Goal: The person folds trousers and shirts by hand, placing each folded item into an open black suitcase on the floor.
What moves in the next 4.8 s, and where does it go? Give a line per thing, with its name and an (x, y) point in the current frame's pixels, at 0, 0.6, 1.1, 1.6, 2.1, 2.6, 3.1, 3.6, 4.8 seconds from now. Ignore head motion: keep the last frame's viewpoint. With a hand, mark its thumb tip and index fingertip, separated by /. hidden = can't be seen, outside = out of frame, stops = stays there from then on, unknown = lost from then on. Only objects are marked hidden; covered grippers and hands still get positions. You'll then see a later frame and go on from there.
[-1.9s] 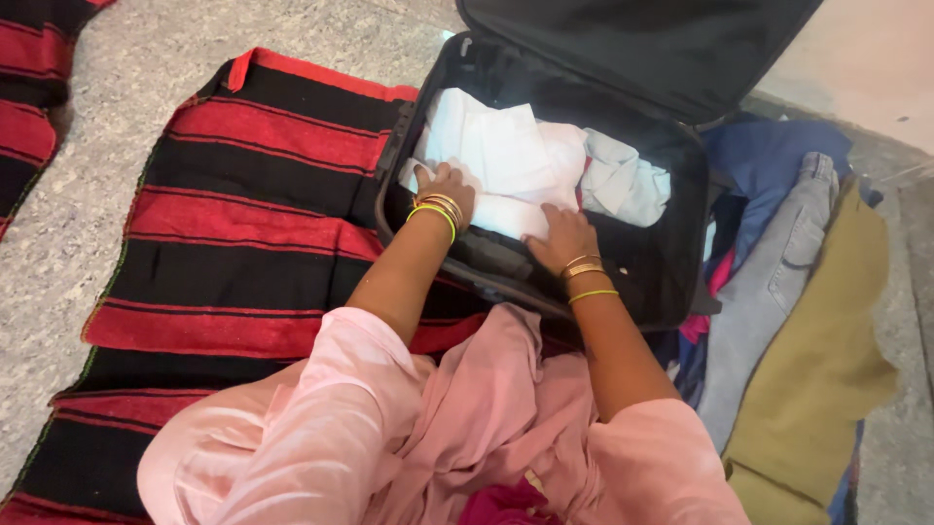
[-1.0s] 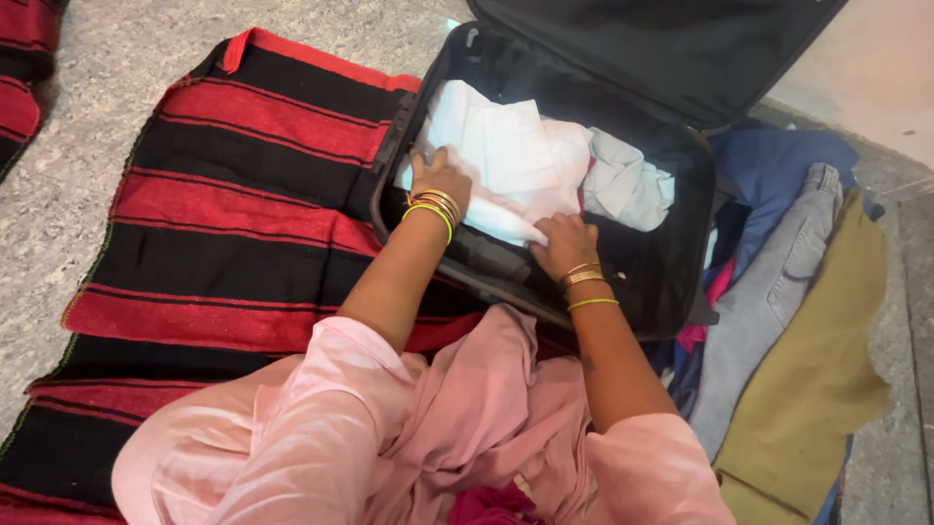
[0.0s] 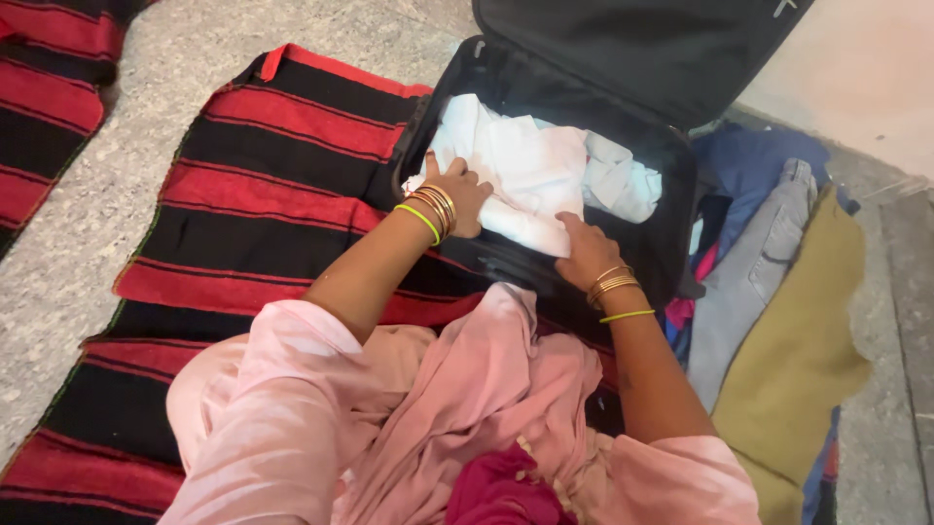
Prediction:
white trousers: (506, 172) (503, 181) (499, 203) (498, 207) (490, 223) (486, 240) (485, 258) (485, 273) (494, 280)
left hand: (471, 225)/(481, 193) (471, 237)/(477, 229) (466, 272)/(466, 233) (463, 267)/(466, 259) (453, 299)/(464, 279) (437, 341)/(457, 316) (432, 367)/(440, 357) (413, 373)/(427, 366) (434, 353)/(430, 335)
right hand: (562, 261)/(559, 217) (554, 270)/(553, 252) (545, 297)/(553, 270) (548, 304)/(551, 292) (530, 330)/(537, 311) (519, 368)/(517, 351) (503, 414)/(504, 393) (500, 425)/(497, 405) (518, 404)/(544, 373)

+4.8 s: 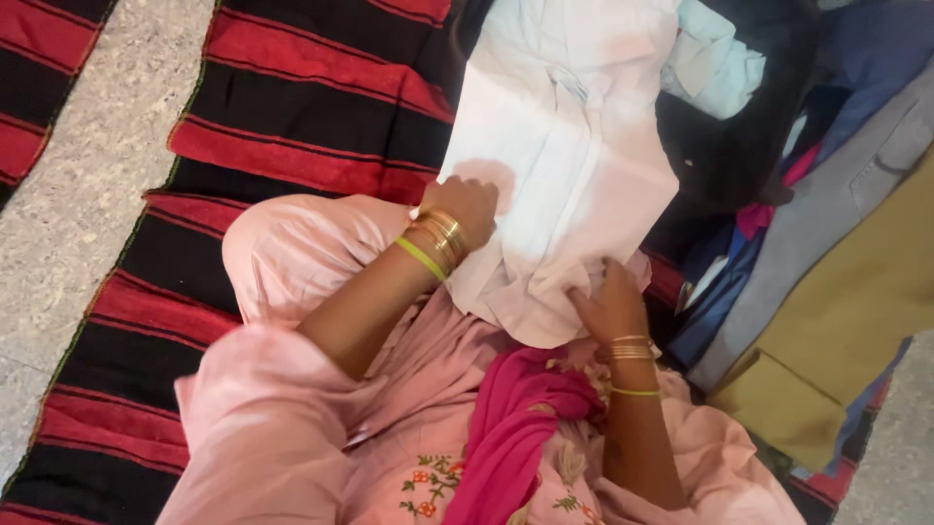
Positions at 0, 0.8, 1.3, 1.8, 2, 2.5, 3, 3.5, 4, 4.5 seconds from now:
white trousers: (562, 153) (562, 141) (553, 156) (549, 145) (553, 147) (563, 141) (568, 147) (570, 159) (582, 165) (570, 159)
left hand: (488, 226)/(486, 208) (463, 304)/(465, 299) (458, 363)/(457, 352) (480, 188)/(441, 155) (478, 197)/(450, 172) (483, 228)/(480, 203) (469, 268)/(455, 225) (454, 272)/(456, 223) (460, 299)/(470, 285) (448, 318)/(447, 296)
right hand: (568, 288)/(601, 260) (539, 344)/(532, 332) (525, 387)/(511, 368) (595, 274)/(607, 258) (580, 285)/(590, 274) (583, 295)/(587, 280) (596, 330)/(597, 310) (649, 347)/(679, 308) (687, 363)/(671, 348) (641, 374)/(634, 364)

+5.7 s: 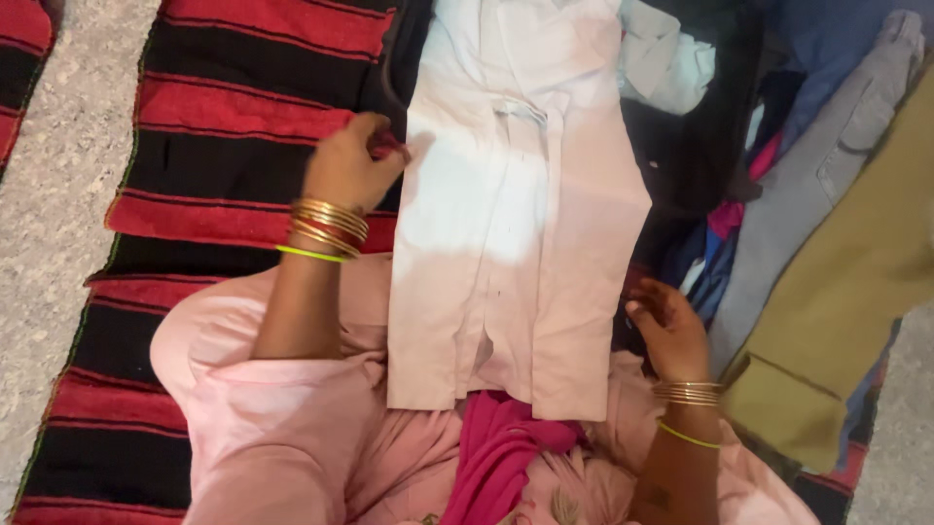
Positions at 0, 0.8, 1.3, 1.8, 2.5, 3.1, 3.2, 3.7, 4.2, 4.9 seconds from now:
white trousers: (518, 190) (517, 192) (520, 203) (519, 208) (513, 199) (523, 201) (523, 206) (523, 206) (518, 183) (537, 221)
left hand: (414, 153)/(387, 127) (438, 195)/(436, 186) (432, 245)/(445, 225) (421, 264)/(424, 239) (392, 109)/(375, 100) (442, 36)/(436, 28) (444, 46)/(432, 35) (468, 56)/(450, 45) (483, 9)/outside (619, 200)/(632, 171)
right hand: (631, 306)/(640, 285) (611, 288)/(610, 268) (627, 350)/(622, 324) (598, 348)/(594, 333) (649, 161)/(654, 157) (601, 73)/(635, 57) (592, 75)/(631, 60) (585, 82)/(600, 77) (614, 53)/(624, 26) (643, 190)/(665, 137)

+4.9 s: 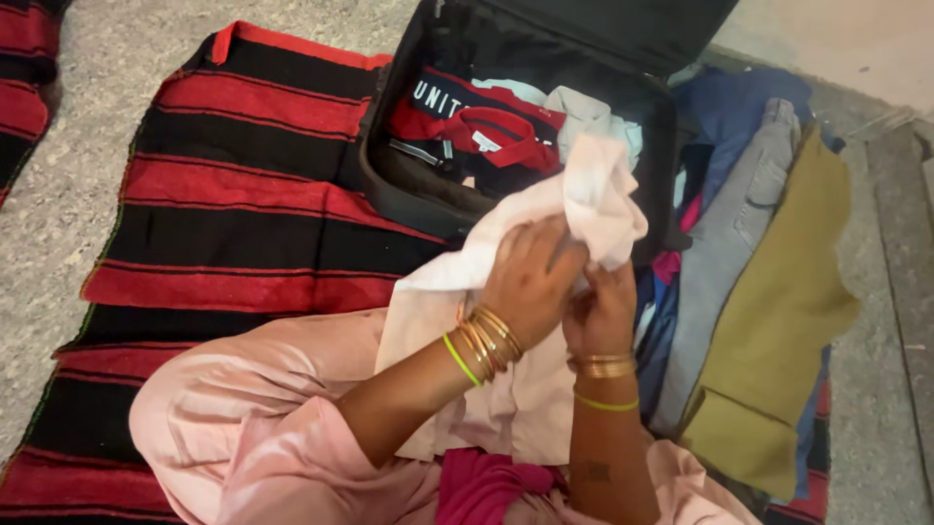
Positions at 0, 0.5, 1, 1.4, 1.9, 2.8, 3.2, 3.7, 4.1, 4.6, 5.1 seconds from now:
white trousers: (504, 292) (521, 314) (557, 353) (646, 378) (701, 275) (664, 298) (657, 292) (674, 298) (630, 390) (638, 394) (625, 410)
left hand: (573, 271)/(581, 246) (612, 376)/(622, 360) (563, 349)/(564, 251) (546, 380)/(561, 350) (557, 310)/(563, 278) (480, 339)/(482, 325) (500, 384)/(489, 371) (533, 448)/(542, 418) (604, 414)/(632, 339) (642, 394)/(650, 373) (620, 420)/(643, 404)
right hand: (592, 261)/(606, 217) (652, 318)/(629, 311) (648, 374)/(649, 335) (874, 395)/(823, 329) outside outside/(910, 209) (928, 218)/(883, 193) (892, 245)/(848, 216) (731, 405)/(705, 371) (672, 415)/(675, 379) (711, 455)/(712, 423)

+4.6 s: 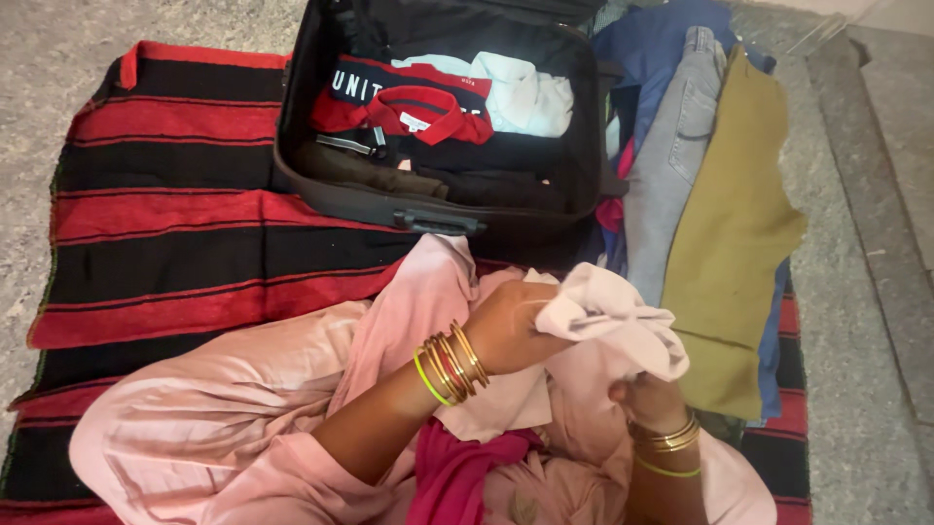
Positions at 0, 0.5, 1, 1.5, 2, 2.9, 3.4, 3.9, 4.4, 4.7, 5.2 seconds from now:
white trousers: (584, 343) (568, 358) (592, 322) (682, 332) (709, 333) (646, 154) (665, 150) (667, 160) (670, 183) (676, 196) (675, 204)
left hand: (576, 338)/(580, 318) (563, 369)/(581, 349) (517, 349)/(526, 274) (521, 370)/(531, 326) (517, 419)/(541, 398) (601, 265)/(602, 234) (644, 242)/(652, 217) (635, 276)/(640, 250) (621, 322)/(626, 301) (623, 346)/(628, 328) (612, 376)/(618, 366)
right hand: (614, 355)/(615, 321) (661, 388)/(660, 358) (715, 337)/(715, 323) (891, 376)/(885, 352) (852, 380)/(832, 367) (750, 215)/(749, 203) (684, 263)/(641, 263) (669, 273)/(681, 253) (674, 321)/(675, 315) (683, 345)/(681, 336) (674, 373)/(674, 365)

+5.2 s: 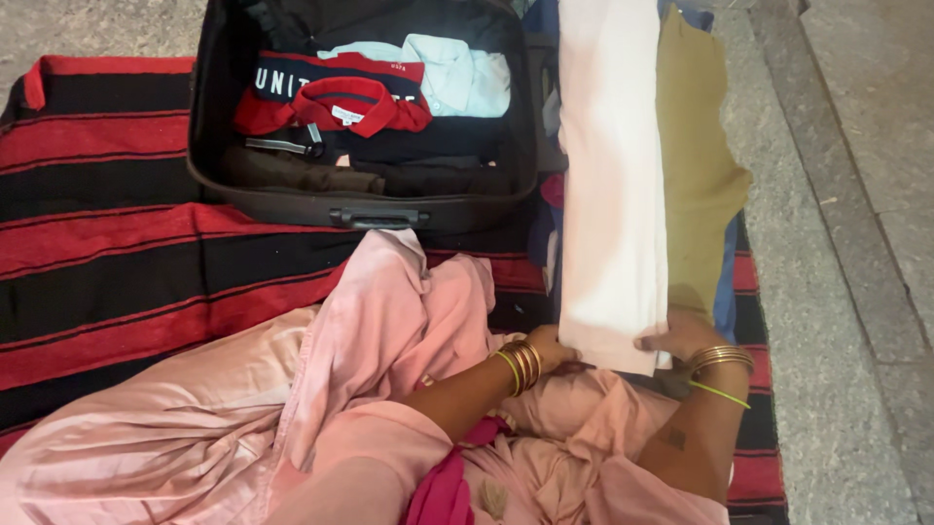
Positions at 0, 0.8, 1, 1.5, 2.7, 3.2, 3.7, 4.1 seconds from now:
white trousers: (614, 178) (589, 183) stops
left hand: (580, 355)/(586, 345) (429, 333)/(426, 302) (413, 356)/(410, 327) (366, 290)/(368, 284) (358, 236)/(363, 227) (322, 219)/(322, 179) (239, 201)/(242, 182) (255, 250)/(256, 229)
right hand: (639, 346)/(639, 338) (696, 306)/(711, 318) (599, 290)/(603, 288) (472, 288)/(478, 286) (584, 248)/(580, 250) (587, 234)/(594, 223) (553, 205)/(550, 202) (474, 241)/(486, 235)

